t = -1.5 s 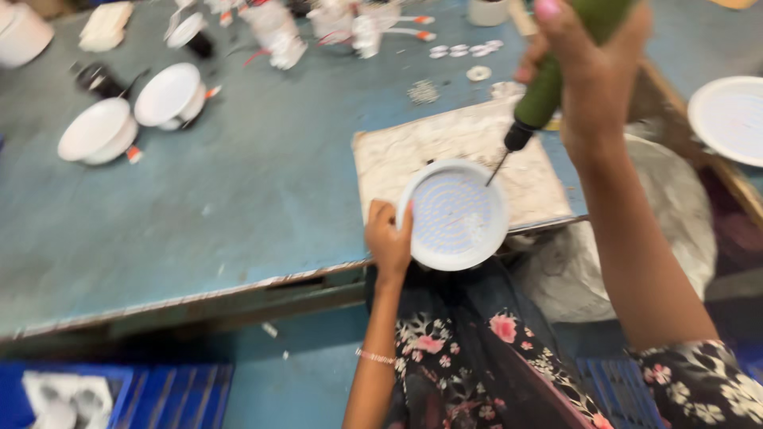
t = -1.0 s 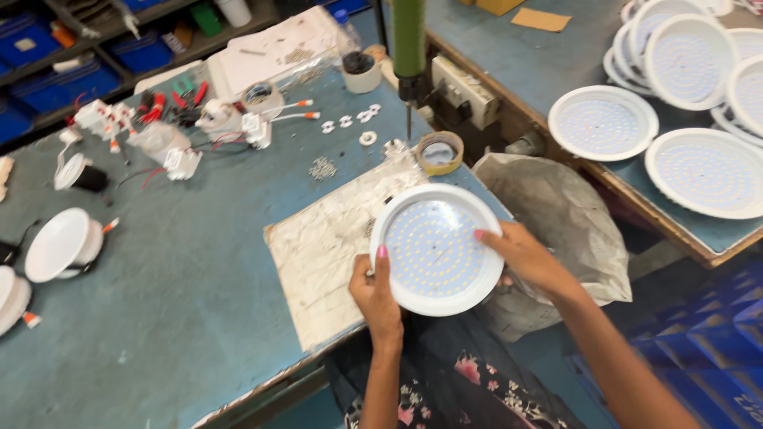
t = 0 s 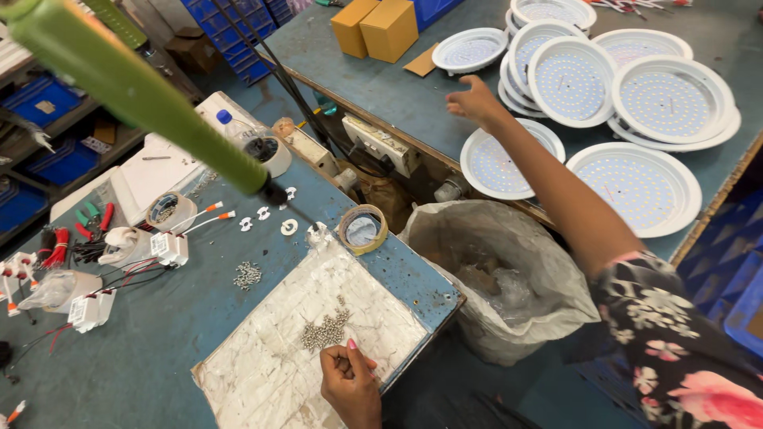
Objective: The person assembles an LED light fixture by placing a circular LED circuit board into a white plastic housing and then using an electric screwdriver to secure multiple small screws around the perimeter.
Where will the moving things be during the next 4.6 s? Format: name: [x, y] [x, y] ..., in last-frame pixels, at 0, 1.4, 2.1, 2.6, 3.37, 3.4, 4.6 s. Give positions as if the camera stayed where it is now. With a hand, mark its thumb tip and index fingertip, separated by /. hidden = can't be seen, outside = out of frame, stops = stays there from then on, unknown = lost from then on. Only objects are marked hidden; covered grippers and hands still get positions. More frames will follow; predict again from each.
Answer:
round white LED light fixture: [671, 100] [668, 103] [713, 65] [452, 344] [278, 409] stops
left hand: [352, 343]/[355, 356] [361, 340]/[371, 365] [361, 335]/[371, 359] [354, 402]/[363, 368] [271, 406]/[253, 382] [271, 406]/[254, 382] [273, 401]/[263, 382]
right hand: [451, 94]/[458, 82] [713, 86]/[761, 84] outside [477, 240]/[487, 228] [329, 349]/[321, 322] [329, 350]/[321, 322] [338, 375]/[319, 315]

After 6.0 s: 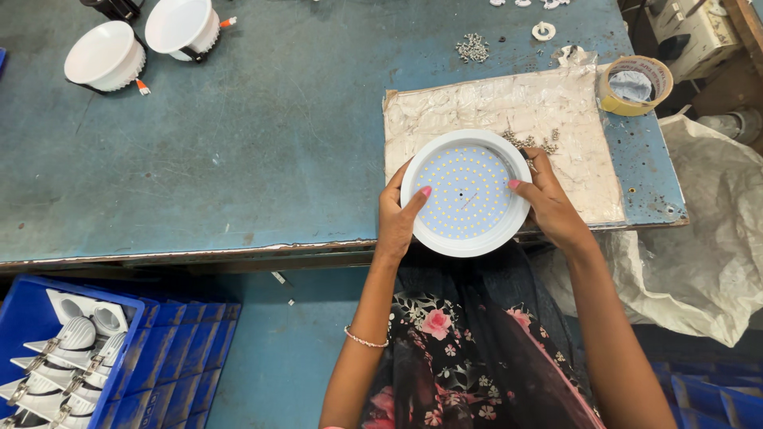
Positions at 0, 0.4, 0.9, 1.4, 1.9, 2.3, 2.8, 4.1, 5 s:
green electric screwdriver: [686, 12] [686, 12] [686, 12] [686, 12] [686, 12] [686, 12] [686, 12] outside hidden
round white LED light fixture: [465, 193] [460, 194] [457, 197] [458, 199] [459, 200] [459, 201] [456, 201] [477, 211] [477, 211]
left hand: [432, 189]/[422, 160] [426, 183]/[414, 163] [424, 181]/[412, 170] [425, 185]/[413, 169] [424, 190]/[415, 175] [425, 191]/[412, 176] [423, 190]/[411, 175] [494, 128]/[489, 121] [537, 122]/[534, 122]
right hand: [507, 185]/[512, 154] [496, 198]/[504, 155] [496, 195]/[502, 161] [495, 196]/[506, 166] [494, 198]/[510, 167] [492, 192]/[509, 167] [491, 190]/[504, 167] outside outside

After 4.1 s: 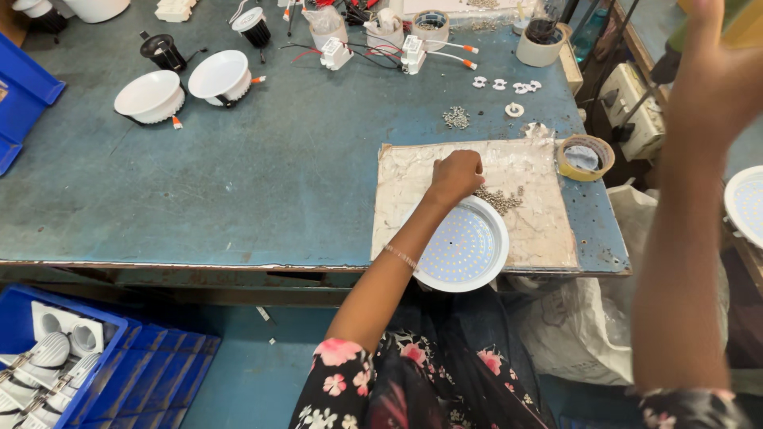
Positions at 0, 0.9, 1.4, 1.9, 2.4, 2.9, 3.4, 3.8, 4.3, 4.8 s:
green electric screwdriver: [703, 30] outside outside outside outside [707, 111] [582, 91] [563, 95] [486, 101] [474, 102]
small metal screw: hidden hidden hidden [522, 274] [501, 268] [472, 239] [500, 226] [485, 215] [446, 212] hidden
left hand: [483, 179]/[479, 173] [520, 180]/[517, 179] [536, 182]/[529, 180] [523, 274]/[529, 250] [501, 270]/[493, 247] [480, 242]/[458, 218] [476, 242]/[502, 208] [460, 239]/[485, 198] [430, 233]/[448, 190] [438, 239]/[438, 209]
right hand: [700, 32]/[725, 18] [651, 88]/[697, 37] [655, 131]/[660, 106] outside/[635, 159] [728, 148]/[601, 159] [676, 127]/[557, 130] [582, 109]/[537, 122] [610, 117]/[549, 129] [516, 102]/[478, 120] [509, 102]/[474, 122]

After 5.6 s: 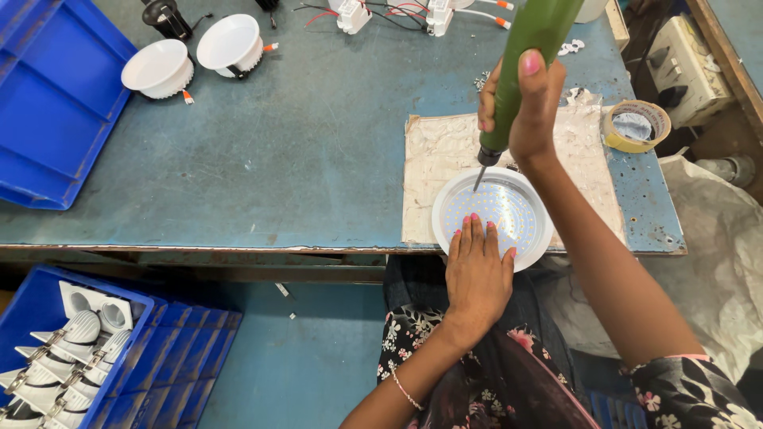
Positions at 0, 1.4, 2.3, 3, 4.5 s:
green electric screwdriver: [527, 60] [737, 168] [661, 143] [629, 125] [509, 130]
small metal screw: hidden hidden [498, 237] [482, 231] hidden
left hand: [512, 251]/[488, 222] [536, 155]/[540, 147] [505, 245]/[495, 241] [485, 237]/[480, 229] [445, 199]/[435, 211]
right hand: [536, 57]/[497, 89] outside/[748, 154] [754, 151]/[652, 140] [704, 150]/[591, 137] [502, 170]/[470, 167]

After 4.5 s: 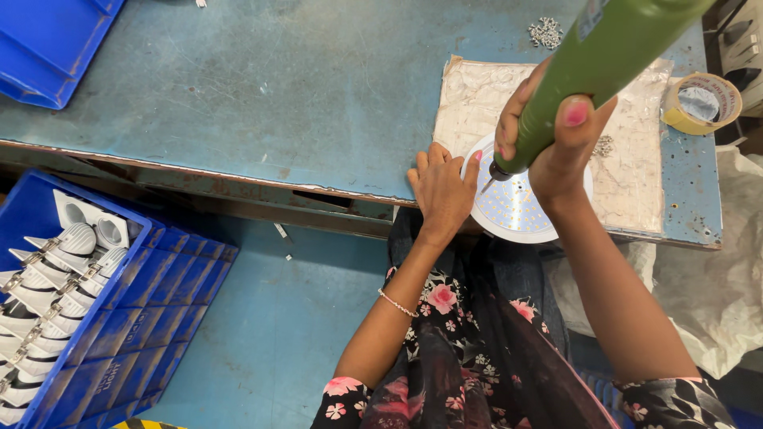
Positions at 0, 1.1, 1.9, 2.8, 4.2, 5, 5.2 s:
green electric screwdriver: [590, 66] outside outside outside outside outside outside
left hand: [478, 157]/[463, 170] [550, 120]/[544, 118] [572, 136]/[567, 132] [553, 209]/[549, 199] [538, 203]/[542, 171] stops
right hand: [577, 108]/[526, 112] outside outside outside outside/[717, 78] outside/[691, 88] outside/[708, 91]

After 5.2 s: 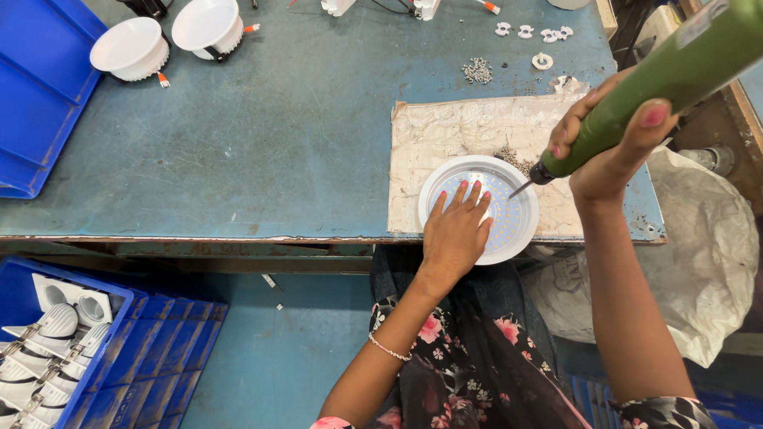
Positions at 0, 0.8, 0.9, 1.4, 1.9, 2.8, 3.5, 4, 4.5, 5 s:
green electric screwdriver: [644, 89] [628, 88] [630, 85] outside outside [702, 161] [692, 166] [688, 165] [678, 174] [660, 198]
small metal screw: hidden hidden hidden hidden hidden [504, 236] [505, 234] [502, 235] [502, 242] [493, 246]
left hand: [493, 224]/[487, 195] [493, 224]/[479, 194] [492, 224]/[479, 196] [541, 169]/[535, 167] [539, 155]/[535, 157] [509, 243]/[499, 240] [510, 243]/[501, 238] [504, 241]/[496, 236] [485, 240]/[501, 238] [473, 256]/[493, 243]
right hand: [664, 116]/[597, 114] [644, 113]/[584, 112] [656, 103]/[589, 106] outside/[752, 127] outside outside/[675, 155] outside/[668, 162] outside/[661, 167] outside/[640, 175] [692, 252]/[600, 194]

